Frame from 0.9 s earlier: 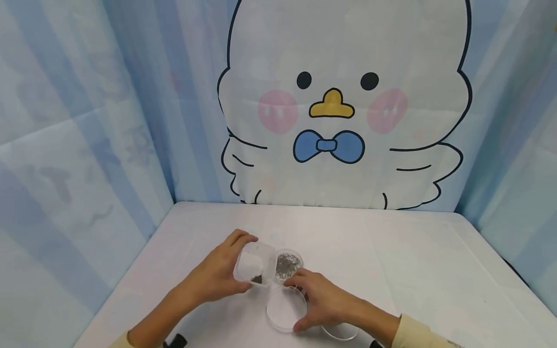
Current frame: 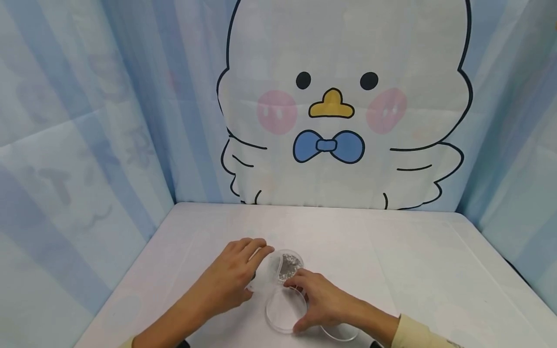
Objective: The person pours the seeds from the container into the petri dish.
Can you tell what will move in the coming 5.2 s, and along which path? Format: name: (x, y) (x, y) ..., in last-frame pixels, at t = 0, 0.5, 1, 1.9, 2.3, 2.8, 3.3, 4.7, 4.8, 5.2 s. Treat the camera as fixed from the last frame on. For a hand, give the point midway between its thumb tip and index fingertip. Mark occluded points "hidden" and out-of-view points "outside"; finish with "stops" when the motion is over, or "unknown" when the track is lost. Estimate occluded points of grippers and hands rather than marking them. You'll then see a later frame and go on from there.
left hand: (265, 272) (268, 273) (272, 271) (277, 273) (278, 274) (279, 276) (282, 277) (285, 279) stops

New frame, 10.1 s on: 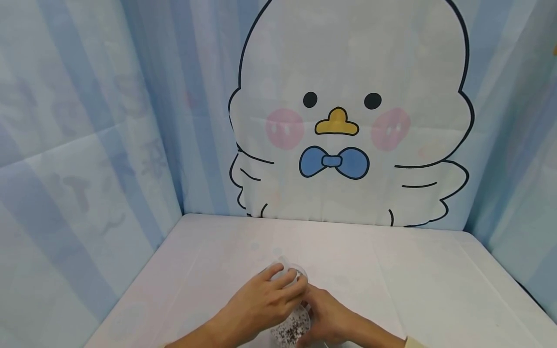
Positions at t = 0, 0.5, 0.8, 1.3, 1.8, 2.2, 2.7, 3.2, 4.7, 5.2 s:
clear square plastic container: (281, 282) (282, 282) (282, 282) (282, 282) (282, 281) (282, 280) (283, 280) (276, 275) (250, 246) (250, 248)
left hand: (295, 294) (295, 292) (295, 293) (296, 294) (296, 294) (297, 293) (297, 295) (290, 287) (250, 240) (265, 248)
right hand: (291, 319) (291, 318) (292, 317) (292, 316) (292, 316) (292, 317) (292, 316) (291, 319) (292, 319) (300, 304)

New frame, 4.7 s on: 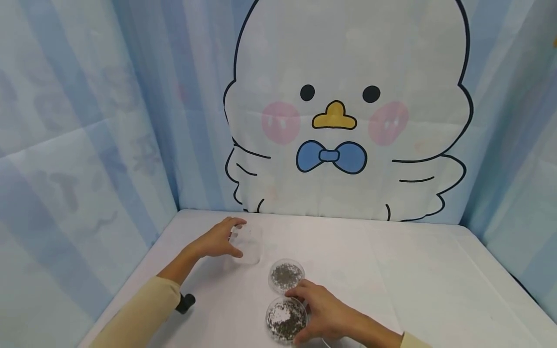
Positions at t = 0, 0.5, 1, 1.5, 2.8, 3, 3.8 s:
clear petri dish lid: (343, 333) (343, 333) (343, 333) (340, 325) (331, 298) (332, 296) (281, 313)
left hand: (247, 236) (262, 244) (287, 312) (288, 317) (281, 315) (282, 315) (251, 295)
right hand: (290, 316) (298, 301) (332, 317) (338, 323) (328, 293) (320, 299) (275, 322)

